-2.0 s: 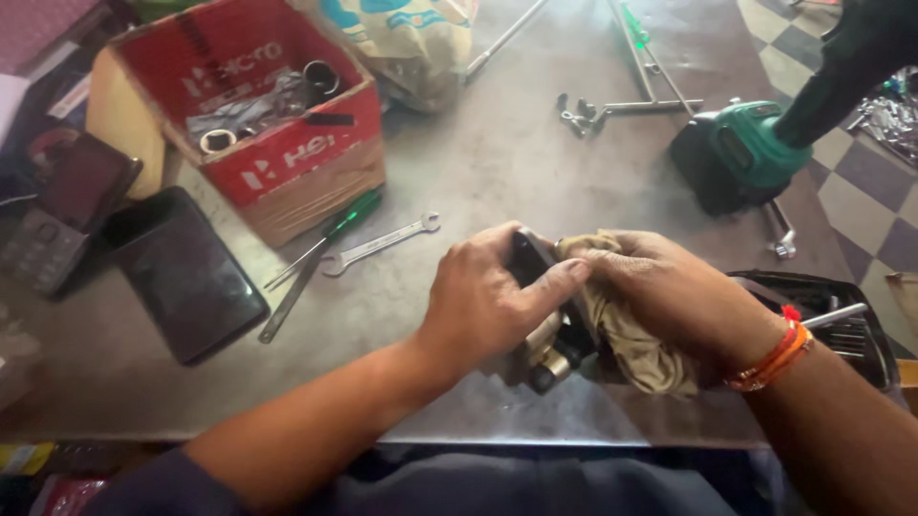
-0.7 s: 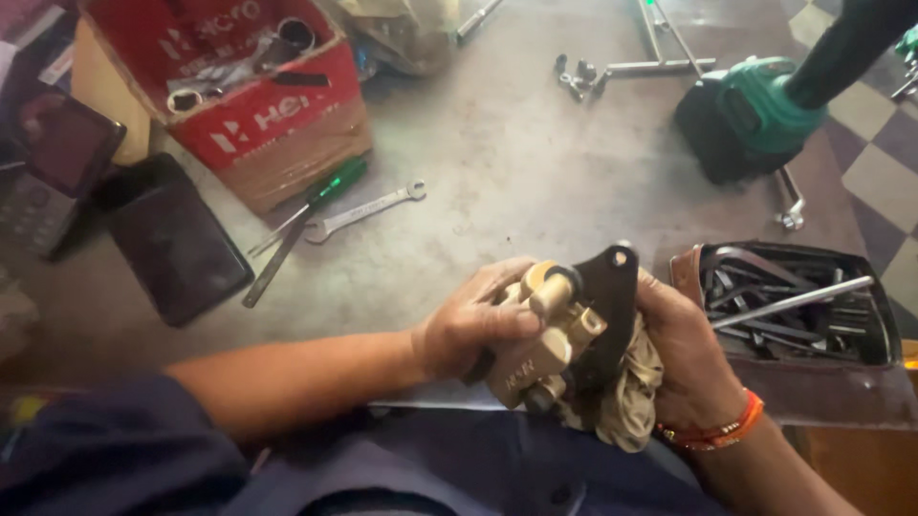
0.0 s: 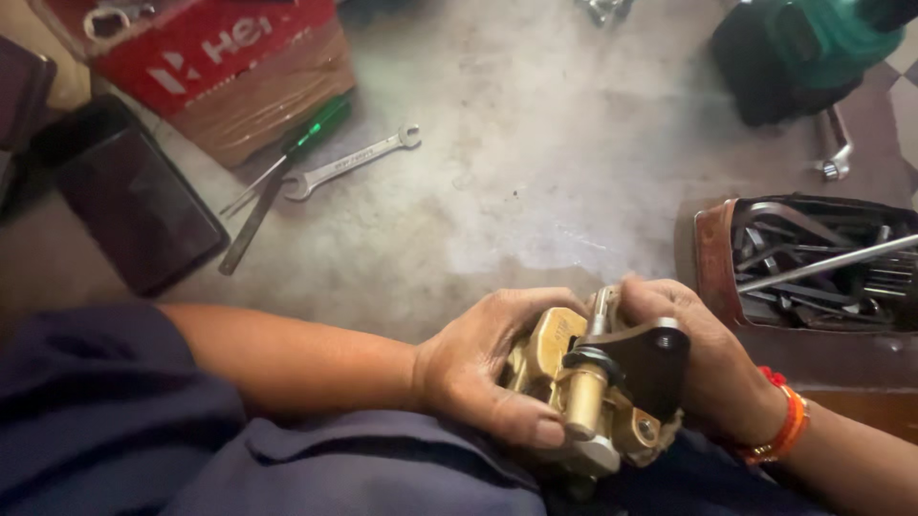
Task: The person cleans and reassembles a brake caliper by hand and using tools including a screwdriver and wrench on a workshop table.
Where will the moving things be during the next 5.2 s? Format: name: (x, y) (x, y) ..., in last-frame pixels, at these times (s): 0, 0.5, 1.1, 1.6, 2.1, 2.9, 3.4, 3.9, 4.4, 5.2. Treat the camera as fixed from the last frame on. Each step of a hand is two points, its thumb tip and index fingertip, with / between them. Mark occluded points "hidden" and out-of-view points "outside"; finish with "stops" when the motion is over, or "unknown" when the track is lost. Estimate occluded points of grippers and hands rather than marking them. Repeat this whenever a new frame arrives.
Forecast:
gold brake caliper with black bracket: (591, 387) (586, 399) (585, 392) (604, 379) (573, 360) (563, 351) (570, 336) (579, 323) (563, 309) (573, 300)
beige cloth rag: (663, 430) (632, 348) (621, 332) (672, 438) (660, 428) (638, 432) (650, 423) (655, 399) (660, 377) (647, 422)
left hand: (550, 434)/(584, 365) (561, 359)/(578, 363) (552, 368)/(585, 353) (594, 469)/(613, 312) (548, 377)/(588, 284) (540, 323)/(599, 335) (534, 307)/(616, 316) (543, 346)/(580, 311) (523, 272)/(595, 281) (538, 251)/(598, 298)
right hand: (633, 279)/(612, 333) (625, 287)/(629, 352) (615, 285)/(615, 344) (665, 303)/(618, 322) (625, 297)/(577, 303) (612, 307)/(567, 324) (611, 300)/(568, 324) (612, 286)/(587, 321) (636, 271)/(586, 287) (631, 327)/(585, 324)

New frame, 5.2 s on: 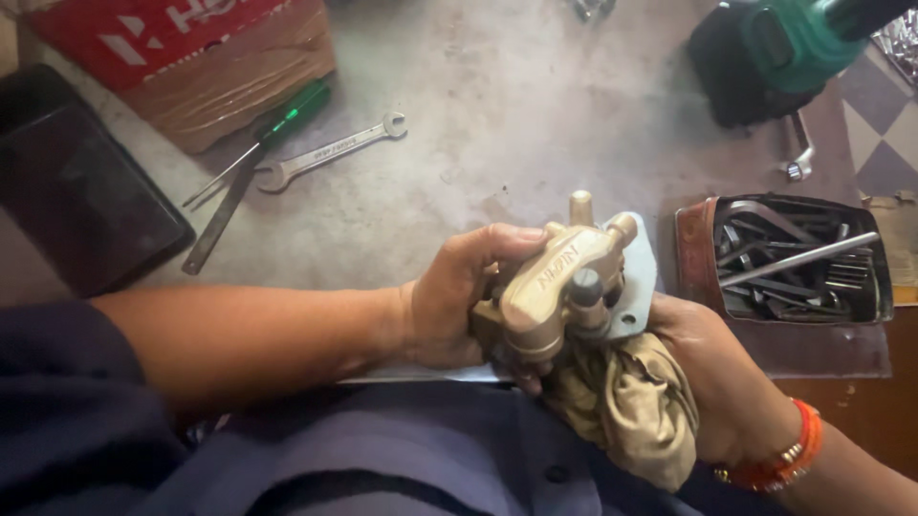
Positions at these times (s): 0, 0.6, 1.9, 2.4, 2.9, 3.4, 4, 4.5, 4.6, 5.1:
gold brake caliper with black bracket: (567, 287) (557, 271) (550, 250) (550, 249) (535, 226) (539, 232) (537, 235) (541, 239) stops
beige cloth rag: (631, 404) (618, 389) (616, 342) (607, 342) (631, 324) (615, 328) (635, 343) (617, 323) (636, 330) (627, 335)
L-shaped steel hex key: hidden hidden (632, 213) (635, 217) (655, 201) (619, 197) stops
left hand: (533, 237)/(589, 285) (510, 229)/(586, 255) (555, 264)/(583, 197) (559, 282)/(585, 196) (526, 240)/(556, 178) (553, 267)/(568, 189) (556, 275)/(571, 191) (557, 280)/(570, 195) (558, 283)/(574, 195) (569, 285)/(555, 192)
right hand: (615, 313)/(569, 312) (613, 286)/(569, 284) (656, 229)/(614, 194) (661, 239)/(623, 198) (679, 227)/(645, 188) (652, 218)/(599, 189) (663, 209)/(597, 181) (636, 223)/(601, 181) (658, 213)/(605, 176) (655, 208)/(595, 182)

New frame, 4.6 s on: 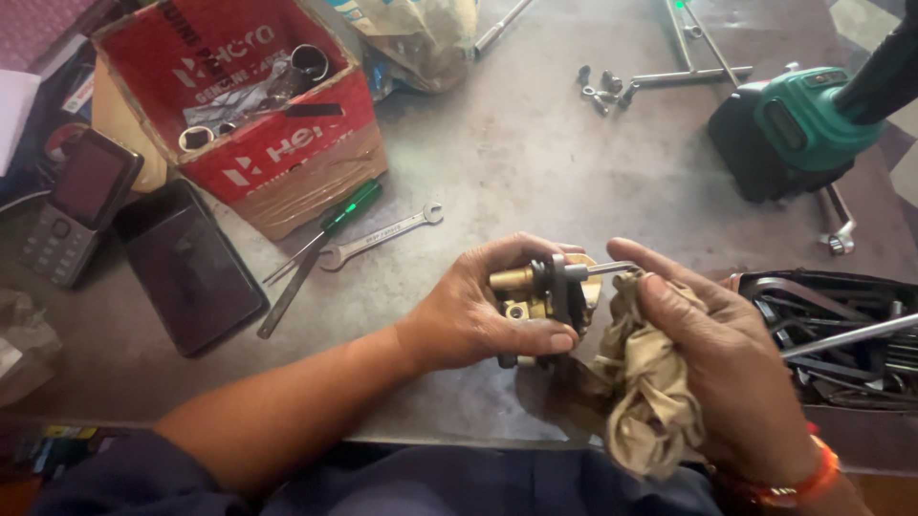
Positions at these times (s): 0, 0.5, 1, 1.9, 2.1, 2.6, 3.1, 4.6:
L-shaped steel hex key: (624, 267) (622, 267) (645, 269) (626, 265) (628, 266) (619, 264) (627, 264) (634, 282)
left hand: (562, 342)/(577, 265) (573, 345)/(561, 264) (591, 353)/(559, 266) (575, 345)/(560, 261) (575, 347)/(558, 260) (575, 347)/(557, 263) (576, 351)/(557, 265) (578, 346)/(566, 261)
right hand: (652, 279)/(608, 247) (651, 274)/(600, 252) (671, 285)/(642, 265) (666, 280)/(615, 260) (660, 284)/(619, 261) (673, 271)/(613, 266) (656, 275)/(614, 250) (688, 315)/(662, 285)

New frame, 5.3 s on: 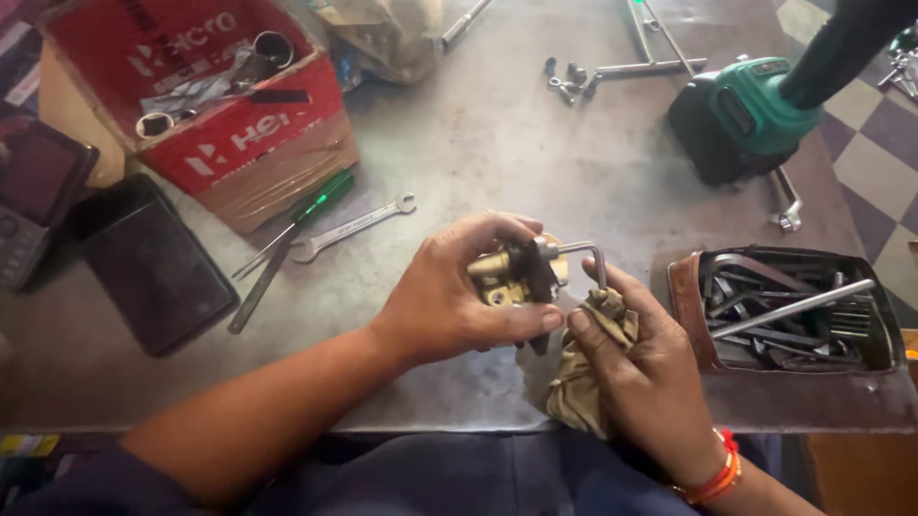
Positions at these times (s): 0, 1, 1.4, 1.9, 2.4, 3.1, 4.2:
gold brake caliper with black bracket: (519, 281) (501, 298) (500, 298) (505, 296) (503, 297) (515, 278) (524, 284)
beige cloth rag: (591, 365) (687, 304) (604, 279) stops
L-shaped steel hex key: (598, 261) (561, 258) (557, 258) (560, 256) (558, 262) (566, 222) (560, 237)
left hand: (550, 320)/(536, 252) (464, 241)/(504, 236) (469, 239)/(508, 234) (471, 240)/(509, 234) (465, 242)/(505, 233) (509, 210)/(503, 212) (522, 336)/(543, 203)
right hand: (576, 321)/(584, 265) (625, 272)/(677, 209) (582, 355)/(618, 259) (535, 371)/(590, 246) (530, 364)/(569, 267) (538, 342)/(581, 215) (546, 349)/(591, 235)

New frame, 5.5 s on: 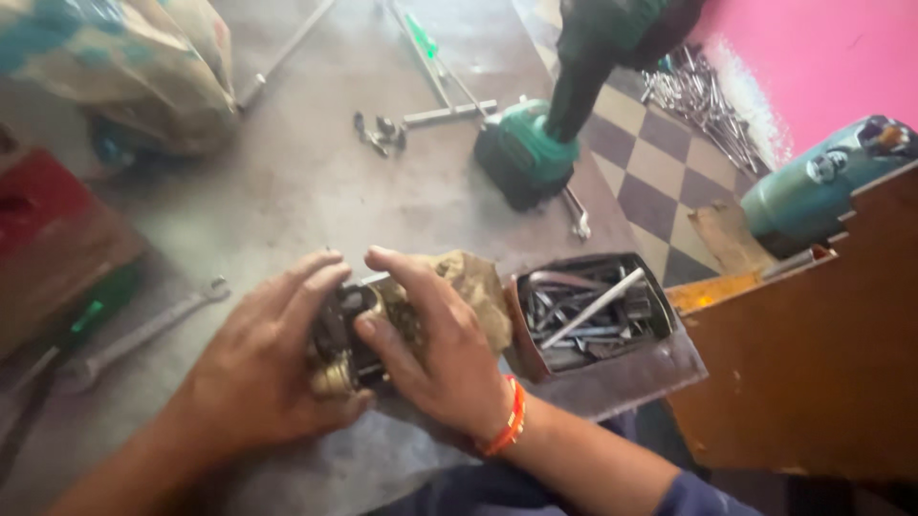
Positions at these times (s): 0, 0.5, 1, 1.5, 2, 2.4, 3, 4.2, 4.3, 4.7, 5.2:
gold brake caliper with black bracket: (349, 341) (354, 341) (346, 344) (340, 343) (339, 350) (338, 350) (340, 353) (353, 355) (356, 364) (373, 366) (338, 291)
L-shaped steel hex key: (373, 278) (375, 276) (371, 282) (366, 280) (373, 280) (365, 282) (362, 287) (392, 312) (388, 318) (415, 297) (369, 211)
long steel ring spanner: (575, 208) (575, 208) (589, 197) (664, 211) (540, 198) (484, 148) (427, 113) (466, 245) (458, 242) (445, 209) (397, 121)
left hand: (361, 395)/(338, 266) (361, 396)/(332, 265) (358, 404)/(328, 271) (354, 399)/(326, 267) (352, 398)/(321, 267) (353, 396)/(319, 264) (354, 399)/(320, 266) (379, 353)/(340, 269) (370, 351)/(318, 266) (361, 294)/(335, 257) (320, 216)/(301, 194)
right hand: (369, 321)/(382, 254) (591, 208)/(599, 186) (604, 216)/(604, 224) (638, 170)/(620, 165) (521, 22)/(508, 29) (488, 4)/(480, 12) outside/(450, 3) (590, 33)/(570, 65) (589, 5)/(567, 39) outside/(527, 2) outside

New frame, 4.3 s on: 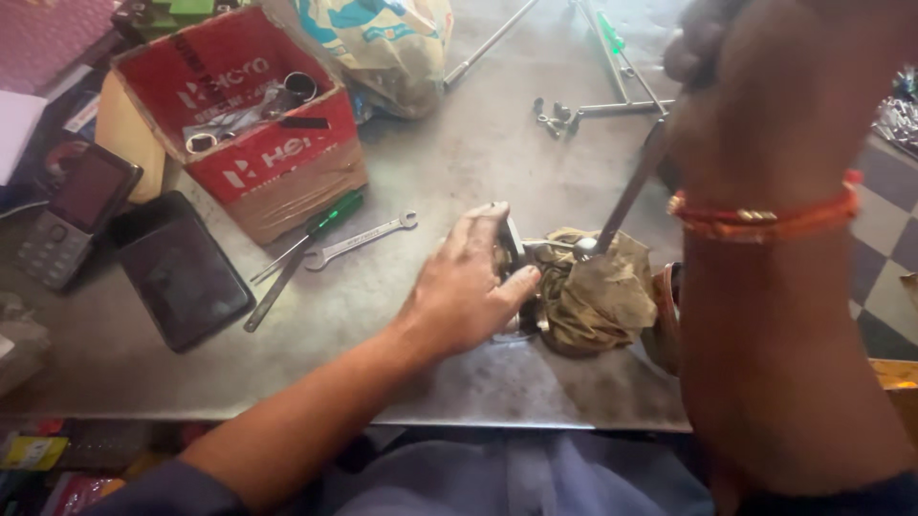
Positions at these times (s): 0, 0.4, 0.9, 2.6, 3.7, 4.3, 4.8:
gold brake caliper with black bracket: (518, 281) (525, 293) (504, 230) (514, 232) (511, 199) (503, 197) (494, 201)
L-shaped steel hex key: (556, 244) (575, 238) (543, 167) (566, 187) (556, 184) (561, 192) (542, 167)
long steel ring spanner: (631, 189) (618, 166) (580, 94) (613, 158) (695, 270) (658, 208) (650, 137)
left hand: (534, 271)/(502, 199) (529, 229)/(510, 199) (506, 164)/(491, 146) (514, 162)/(501, 156) (558, 223)/(504, 167) (536, 157)/(498, 162) (515, 136)/(500, 161)
right hand: outside/(784, 7) outside outside outside (787, 297)/(781, 268) (749, 228)/(739, 220) outside

